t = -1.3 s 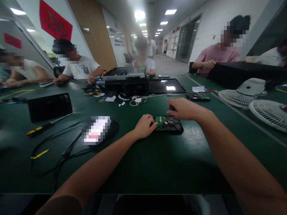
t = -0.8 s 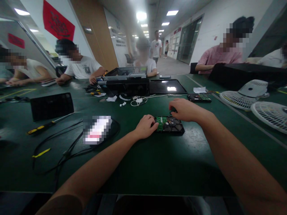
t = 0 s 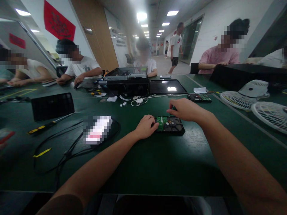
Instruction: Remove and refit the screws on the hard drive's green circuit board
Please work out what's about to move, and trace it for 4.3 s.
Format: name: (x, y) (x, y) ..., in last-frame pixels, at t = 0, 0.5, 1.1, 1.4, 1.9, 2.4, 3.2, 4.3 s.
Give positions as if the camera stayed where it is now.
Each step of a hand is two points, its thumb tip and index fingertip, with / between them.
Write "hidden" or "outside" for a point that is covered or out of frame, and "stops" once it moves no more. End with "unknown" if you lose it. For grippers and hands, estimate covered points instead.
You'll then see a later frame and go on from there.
black hard drive: (170, 125) (170, 125) (170, 125) (170, 125) (170, 125) (170, 125) (172, 125) (187, 124)
small green-handled screwdriver: (172, 108) (172, 109) (173, 109) (173, 109) (173, 109) (179, 104) (188, 125) hidden
left hand: (159, 123)/(155, 126) (159, 123)/(154, 126) (159, 124)/(154, 127) (159, 124)/(154, 126) (159, 124)/(155, 126) (160, 123)/(154, 126) (173, 138)/(174, 114) (173, 129)/(191, 107)
right hand: (169, 111)/(171, 110) (172, 111)/(169, 109) (172, 111)/(169, 108) (172, 111)/(170, 108) (173, 112)/(171, 110) (175, 107)/(178, 105) (187, 128)/(187, 124) (198, 109)/(176, 122)

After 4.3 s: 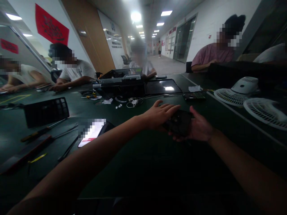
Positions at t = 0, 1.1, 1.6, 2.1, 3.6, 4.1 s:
black hard drive: (179, 124) (226, 108) hidden hidden (147, 138) (147, 138)
green circuit board: hidden (220, 104) (210, 106) (198, 108) stops
small green-handled screwdriver: hidden (166, 132) (166, 132) (169, 134) (145, 104) (146, 106)
left hand: (166, 129)/(181, 106) (174, 139)/(173, 131) (173, 137)/(172, 126) (178, 140)/(176, 130) (151, 102)/(149, 101) (152, 105)/(151, 103)
right hand: (188, 108)/(169, 121) (236, 102)/(224, 102) unknown

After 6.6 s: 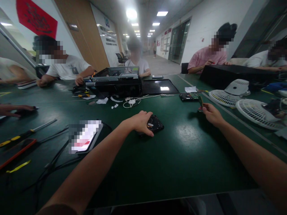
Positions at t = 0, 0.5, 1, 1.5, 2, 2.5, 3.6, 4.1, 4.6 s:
black hard drive: (151, 125) (149, 129) (149, 129) (149, 129) (151, 130) (151, 133) stops
green circuit board: hidden (202, 99) (203, 98) (171, 106) (169, 108) (165, 118) (159, 118) (164, 122) (161, 128)
small green-handled screwdriver: hidden hidden (143, 111) (145, 113) (148, 115) (151, 117) (148, 113) (151, 119) hidden
left hand: (153, 136)/(154, 113) (153, 116)/(149, 107) (145, 112)/(150, 105) (142, 117)/(146, 117) (146, 120)/(151, 121) (157, 117)/(160, 115) (158, 113)/(161, 111) (159, 121)/(158, 122) (159, 127)/(156, 127)

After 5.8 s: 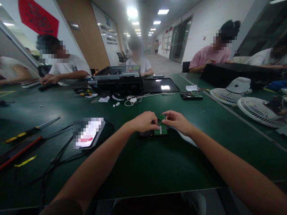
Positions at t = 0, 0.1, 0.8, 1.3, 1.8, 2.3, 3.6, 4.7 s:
small green-handled screwdriver: hidden hidden hidden (162, 119) (199, 99) (215, 108) (200, 106) (198, 109)
left hand: (160, 128)/(156, 126) (160, 128)/(156, 126) (152, 113)/(162, 111) (162, 119)/(166, 99) (169, 127)/(166, 125) (169, 135)/(169, 128) (165, 130)/(167, 126) (164, 130)/(167, 123)
right hand: (163, 122)/(162, 115) (162, 122)/(162, 115) (166, 115)/(165, 112) (161, 126)/(154, 116) (199, 101)/(200, 98) (211, 108)/(213, 107) (199, 108)/(199, 106) (201, 109)/(198, 108)

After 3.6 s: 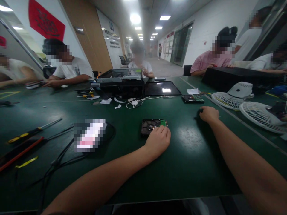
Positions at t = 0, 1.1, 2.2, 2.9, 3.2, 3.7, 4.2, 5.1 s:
small green-handled screwdriver: (202, 110) (199, 114) (187, 115) (188, 113) (179, 117) (172, 119) stops
left hand: (167, 134)/(169, 130) (166, 134)/(168, 127) (170, 139)/(170, 131) (167, 136)/(169, 129) (169, 138)/(169, 130) (168, 138)/(169, 132) (169, 139)/(169, 133) (169, 140)/(170, 132)
right hand: (201, 113)/(201, 110) (203, 113)/(200, 112) (188, 117)/(187, 114) (185, 114)/(187, 116) (174, 119)/(174, 119) (168, 120)/(167, 120) (167, 121)/(166, 122) (168, 122)/(166, 123)

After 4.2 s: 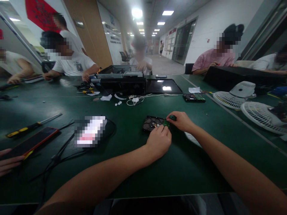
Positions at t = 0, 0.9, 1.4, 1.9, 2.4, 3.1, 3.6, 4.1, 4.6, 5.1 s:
small green-handled screwdriver: (173, 118) (174, 118) (175, 117) (175, 117) (175, 116) (182, 107) stops
right hand: (168, 118)/(167, 119) (170, 120)/(167, 120) (171, 120)/(167, 120) (171, 120)/(167, 120) (171, 118)/(169, 117) (177, 105)/(179, 106) (175, 107)/(177, 108) (175, 107)/(177, 107) (175, 108)/(176, 108) (174, 108)/(177, 102)

